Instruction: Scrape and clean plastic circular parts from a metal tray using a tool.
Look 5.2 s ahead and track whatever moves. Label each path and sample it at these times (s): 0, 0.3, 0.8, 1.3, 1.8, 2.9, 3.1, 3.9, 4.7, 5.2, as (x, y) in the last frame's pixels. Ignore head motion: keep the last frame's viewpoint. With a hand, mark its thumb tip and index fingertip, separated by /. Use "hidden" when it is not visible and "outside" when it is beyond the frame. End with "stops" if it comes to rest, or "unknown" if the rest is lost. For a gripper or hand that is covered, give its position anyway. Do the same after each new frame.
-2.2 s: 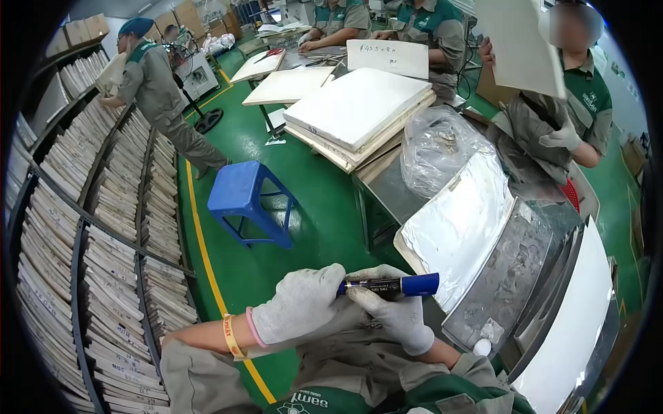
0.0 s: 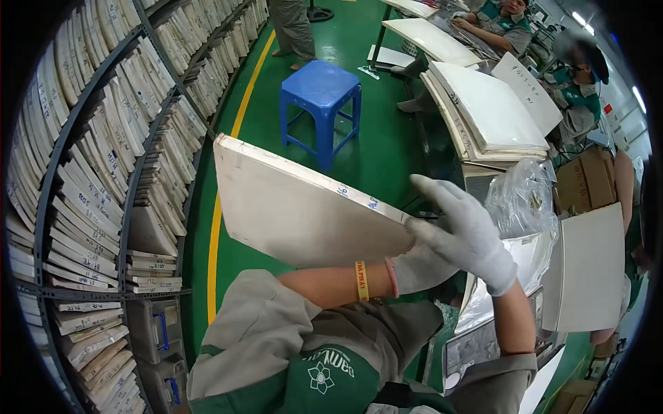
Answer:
thick white board with blue writing on its edge: (316, 212) (305, 211) (318, 245) (322, 250) (321, 123) (327, 87) (327, 87) (327, 87) (327, 87) hidden
gray metal tray with circular parts: (482, 347) (482, 347) (482, 347) (482, 347) (482, 347) (482, 347) (482, 347) (482, 347) (501, 335) (502, 337)
left hand: (447, 215)/(462, 206) (405, 235)/(399, 218) (400, 302)/(425, 284) (292, 244)/(280, 204) (283, 99)/(266, 88) (333, 147)/(333, 126) (331, 211)/(326, 193) (391, 252)/(390, 246) (452, 296)/(445, 307) (388, 294)/(394, 300)
right hand: (421, 226)/(422, 182) (384, 234)/(385, 214) (350, 259)/(362, 249) (351, 257)/(355, 238) (499, 248)/(506, 223) (479, 287)/(481, 283) (478, 274)/(481, 271) (539, 331)/(542, 314) (459, 371)/(471, 369) (463, 353)/(474, 353)

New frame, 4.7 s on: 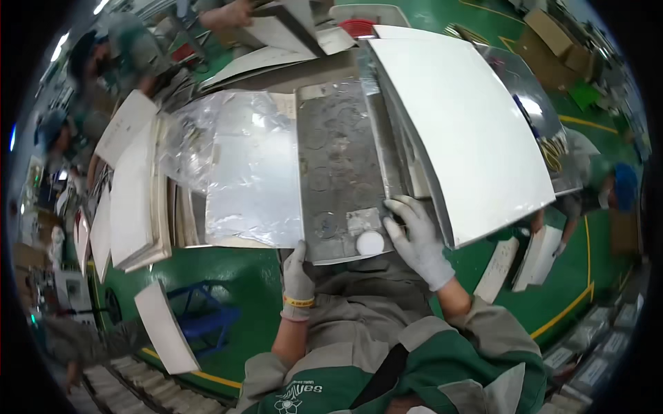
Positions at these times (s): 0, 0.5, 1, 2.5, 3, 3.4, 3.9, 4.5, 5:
left hand: (301, 241)/(318, 240) (336, 259)/(343, 250) unknown
right hand: (392, 220)/(390, 202) (368, 216)/(368, 199) (355, 216)/(363, 193) (353, 216)/(362, 189) (358, 217)/(367, 191) (362, 218)/(371, 191) (365, 218)/(371, 191) (365, 218)/(369, 191) (395, 260)/(393, 232)

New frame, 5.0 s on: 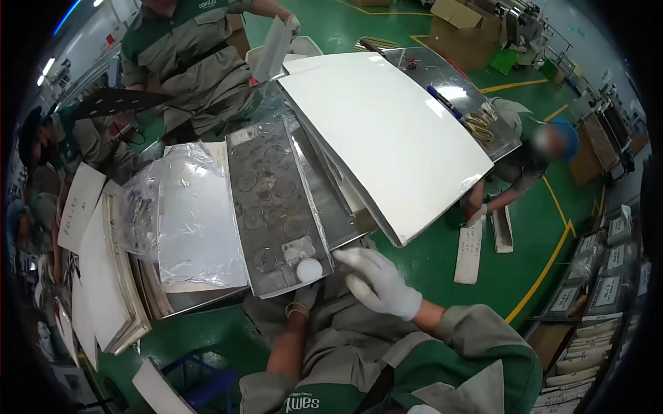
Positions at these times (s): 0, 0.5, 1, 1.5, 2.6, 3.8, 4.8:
foil-lined cardboard cover with handwriting: (199, 217) (199, 217) (199, 217) (202, 227) (288, 197) (234, 232) (228, 254)
dark flat scraper blade: hidden hidden hidden hidden (211, 233) (225, 358) (265, 302)
left hand: (316, 283)/(315, 278) (322, 282)/(319, 280) (324, 283)/(319, 277) (241, 279)/(231, 282) (243, 249)/(224, 237) (282, 364)/(276, 352) (274, 296)/(283, 289)
right hand: (351, 276)/(340, 251) (387, 233)/(392, 199) (396, 247)/(402, 180) (329, 285)/(313, 238) (337, 261)/(340, 234) (315, 299)/(284, 271) (310, 318)/(285, 273)

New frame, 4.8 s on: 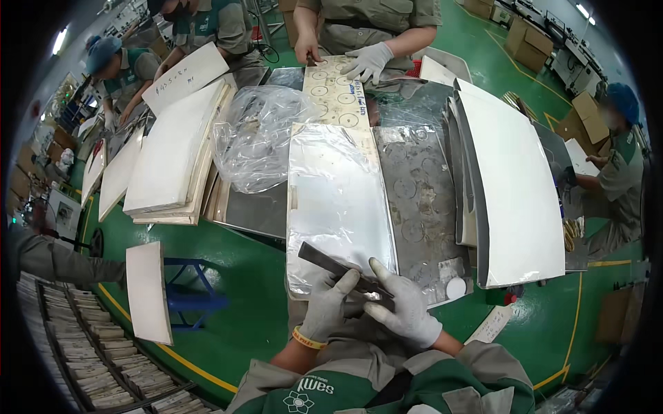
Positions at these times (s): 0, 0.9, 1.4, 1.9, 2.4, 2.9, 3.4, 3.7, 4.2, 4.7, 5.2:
foil-lined cardboard cover with handwriting: (338, 207) (338, 207) (338, 207) (340, 212) (398, 193) (381, 213) (325, 221) (322, 222) (320, 226) (327, 227) (335, 223)
gray metal tray with circular parts: (417, 210) (417, 210) (417, 210) (417, 210) (417, 210) (417, 210) (417, 210) (398, 236) (402, 236) (394, 237) (401, 237)
dark flat scraper blade: (342, 272) (344, 275) (347, 304) (440, 259) (452, 263) (434, 276) (438, 228) (405, 167) (393, 147) (392, 147) (387, 146)
left hand: (353, 271)/(362, 270) (356, 276)/(362, 274) (346, 321)/(355, 298) (353, 288)/(358, 283) (419, 296)/(401, 247) (396, 299)/(390, 259) (331, 296)/(342, 293) (389, 306)/(396, 309) (392, 305)/(403, 319) (391, 299)/(403, 317) (391, 299)/(404, 301)
right hand: (368, 309)/(375, 257) (366, 299)/(364, 272) (372, 312)/(364, 295) (454, 268)/(450, 257) (439, 268)/(441, 253) (416, 267)/(416, 257) (439, 227)/(440, 212) (407, 161)/(403, 152) (383, 144)/(379, 154) (381, 144)/(376, 158) (376, 144)/(373, 155)

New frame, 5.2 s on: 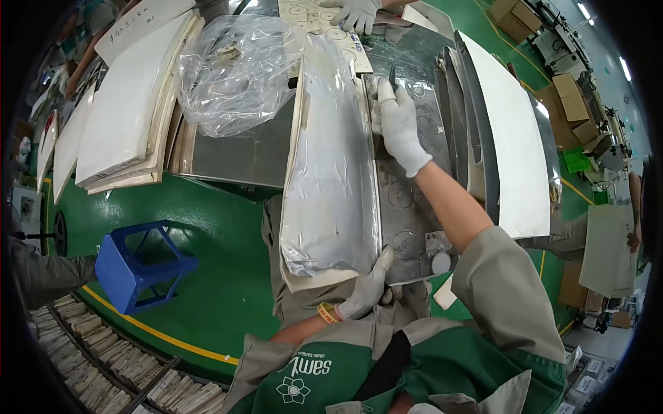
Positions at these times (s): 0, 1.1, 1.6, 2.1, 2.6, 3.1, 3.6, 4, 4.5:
foil-lined cardboard cover with handwriting: (329, 166) (333, 155) (300, 161) (308, 171) (304, 173) (281, 205) (225, 295) (213, 245) (213, 213)
gray metal tray with circular parts: (409, 183) (416, 184) (412, 170) (429, 182) (449, 217) (471, 187) (407, 191) (391, 178) (399, 168)
dark flat scraper blade: (392, 85) (381, 83) (395, 139) (409, 223) (415, 320) (491, 318) (383, 296) (367, 275) (357, 264)
left hand: (391, 250)/(399, 251) (374, 240)/(393, 274) (370, 251)/(386, 249) (390, 263)/(402, 250) (369, 276)/(384, 274) (218, 308)/(216, 286) (211, 344)/(206, 336) (217, 268)/(209, 263) (271, 261)/(268, 257)
right hand: (381, 81)/(373, 92) (376, 75)/(369, 91) (402, 317)/(382, 252) (423, 306)/(423, 275) (400, 332)/(390, 293) (487, 284)/(488, 254) (382, 292)/(378, 276) (367, 274)/(357, 254) (357, 272)/(342, 246)

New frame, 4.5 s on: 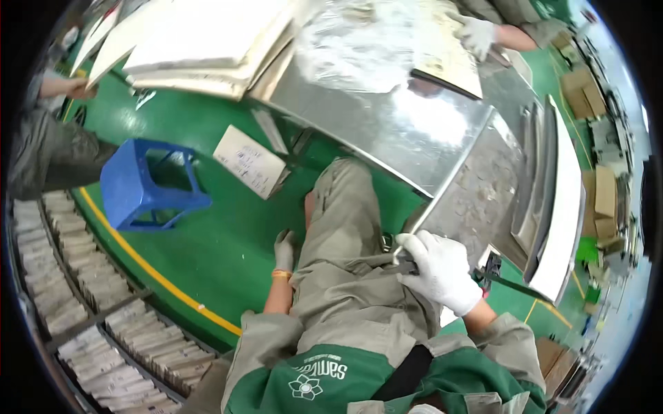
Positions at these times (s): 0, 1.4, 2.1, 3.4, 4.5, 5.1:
gray metal tray with circular parts: (477, 191) (457, 174) (456, 181) (471, 193) stops
dark flat scraper blade: (407, 265) hidden hidden (528, 254) (519, 257) (527, 268)
left hand: (291, 232)/(288, 227) (384, 204)/(384, 197) (386, 224)/(384, 199) (393, 229)/(402, 224) (395, 238)/(397, 232) (394, 231)/(398, 228)
right hand: (403, 273)/(401, 244) (522, 272)/(540, 259) (500, 256)/(532, 247) (518, 247)/(540, 235) (515, 260)/(536, 236) (525, 258)/(539, 244)

